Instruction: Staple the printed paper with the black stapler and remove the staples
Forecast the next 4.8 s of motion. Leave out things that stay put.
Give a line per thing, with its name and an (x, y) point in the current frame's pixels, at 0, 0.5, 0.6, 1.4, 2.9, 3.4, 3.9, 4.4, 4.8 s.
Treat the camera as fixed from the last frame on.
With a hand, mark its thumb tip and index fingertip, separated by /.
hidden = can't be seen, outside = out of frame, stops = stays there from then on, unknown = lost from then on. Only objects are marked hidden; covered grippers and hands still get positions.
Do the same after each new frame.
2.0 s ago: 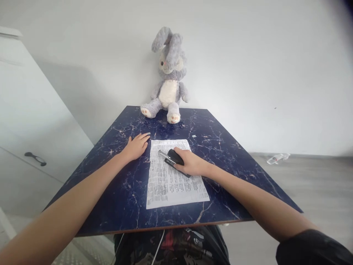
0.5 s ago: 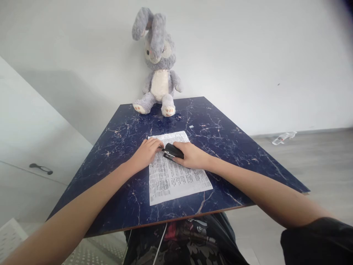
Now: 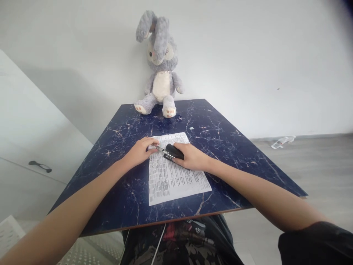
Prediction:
black stapler: (174, 153) (175, 153) (176, 152) (214, 152) (214, 152) (183, 161) (187, 143) (201, 136) (200, 137)
printed paper: (175, 169) (175, 169) (175, 169) (207, 162) (176, 172) (173, 174) (174, 167) (170, 163) (170, 162)
left hand: (158, 148)/(160, 146) (166, 160)/(169, 143) (168, 159)/(170, 146) (155, 144)/(158, 146) (157, 148)/(159, 147) (158, 151)/(153, 144) (153, 146)/(153, 141) (150, 143)/(153, 138) (148, 141)/(153, 137)
right hand: (175, 160)/(177, 156) (175, 159)/(176, 155) (175, 159)/(175, 155) (203, 131)/(201, 129) (162, 143)/(162, 134) (172, 158)/(181, 157) (187, 147)/(186, 141) (203, 140)/(197, 133) (205, 142)/(196, 136)

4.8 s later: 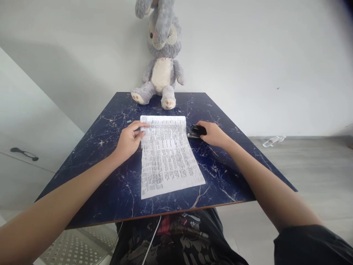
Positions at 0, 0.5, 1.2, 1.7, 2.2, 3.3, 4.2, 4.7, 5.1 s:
black stapler: (198, 132) (197, 136) (196, 138) (193, 139) (192, 141) (189, 144) (190, 141) (198, 142) (190, 126)
printed paper: (168, 155) (165, 154) (164, 152) (163, 151) (160, 150) (153, 151) (157, 152) (164, 155) (167, 163)
left hand: (145, 132)/(150, 128) (144, 132)/(149, 127) (143, 130)/(146, 126) (141, 129)/(144, 125) (139, 129)/(143, 124) (139, 129)/(143, 125) (140, 130)/(144, 126) (149, 139)/(150, 134) (161, 154)/(161, 138)
right hand: (204, 137)/(195, 130) (201, 140)/(195, 137) (189, 141)/(190, 138) (182, 140)/(188, 142) (183, 137)/(192, 144) (184, 138)/(189, 146) (182, 142)/(186, 144) (199, 145)/(200, 142) (190, 128)/(195, 129)

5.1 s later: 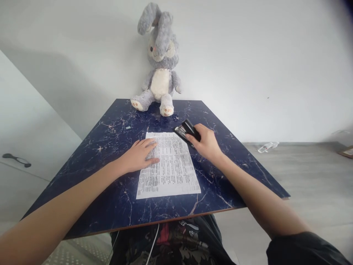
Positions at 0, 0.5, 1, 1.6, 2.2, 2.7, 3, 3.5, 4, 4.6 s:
black stapler: (188, 132) (174, 155) (174, 156) (174, 156) (173, 148) (174, 152) (169, 149) (175, 154) (175, 154) (171, 151)
left hand: (159, 160)/(160, 144) (153, 147)/(157, 146) (152, 142)/(159, 141) (154, 142)/(160, 141) (155, 141)/(160, 144) (153, 139)/(154, 132) (163, 159)/(167, 146) (144, 135)/(146, 133) (133, 135)/(134, 133) (142, 138)/(146, 141)
right hand: (188, 135)/(193, 136) (172, 161)/(176, 157) (183, 166)/(174, 159) (175, 169)/(173, 159) (179, 152)/(167, 150) (170, 157)/(170, 142) (167, 164)/(156, 159) (186, 128)/(181, 130) (200, 125)/(197, 124) (168, 157)/(170, 151)

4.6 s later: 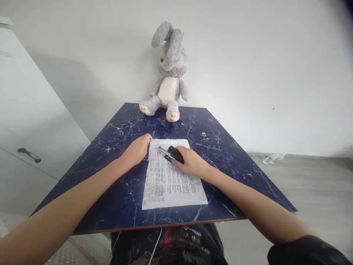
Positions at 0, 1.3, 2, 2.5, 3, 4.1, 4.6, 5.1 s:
black stapler: (175, 155) (175, 158) (175, 158) (176, 158) (172, 161) (221, 162) stops
printed paper: (172, 173) (172, 173) (172, 173) (172, 173) (172, 173) (221, 170) (182, 171) (142, 184)
left hand: (148, 141)/(152, 144) (162, 158)/(165, 156) (162, 158)/(166, 156) (158, 157)/(162, 153) (168, 163)/(168, 153) (158, 143)/(162, 149) (152, 138)/(156, 145) (122, 122)/(130, 130)
right hand: (173, 161)/(175, 155) (174, 163)/(178, 160) (174, 163)/(177, 160) (175, 163)/(177, 161) (169, 167)/(171, 163) (218, 137)/(218, 132) (166, 139)/(169, 130) (134, 143)/(138, 133)

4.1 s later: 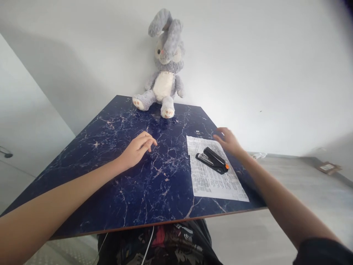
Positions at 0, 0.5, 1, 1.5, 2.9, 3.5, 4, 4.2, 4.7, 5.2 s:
black stapler: (213, 160) (213, 160) (213, 160) (213, 160) (191, 149) (183, 149) (185, 151) (188, 150) (195, 149) (166, 154)
printed paper: (213, 169) (175, 170) (133, 182) (168, 180) (165, 177) stops
left hand: (153, 140)/(157, 146) (147, 135)/(150, 142) (113, 115)/(122, 125) (150, 144)/(148, 140) (163, 169)/(175, 162) (163, 168)/(175, 164) (162, 168)/(174, 163) (162, 168)/(174, 163) (163, 168)/(174, 163) (155, 147)/(145, 157)
right hand: (212, 137)/(212, 132) (160, 137)/(163, 127) (126, 139)/(131, 129) (163, 140)/(166, 132) (190, 154)/(186, 151) (181, 146)/(179, 152) (175, 152)/(178, 153) (183, 154)/(182, 151) (196, 152)/(201, 150) (166, 159)/(173, 158)

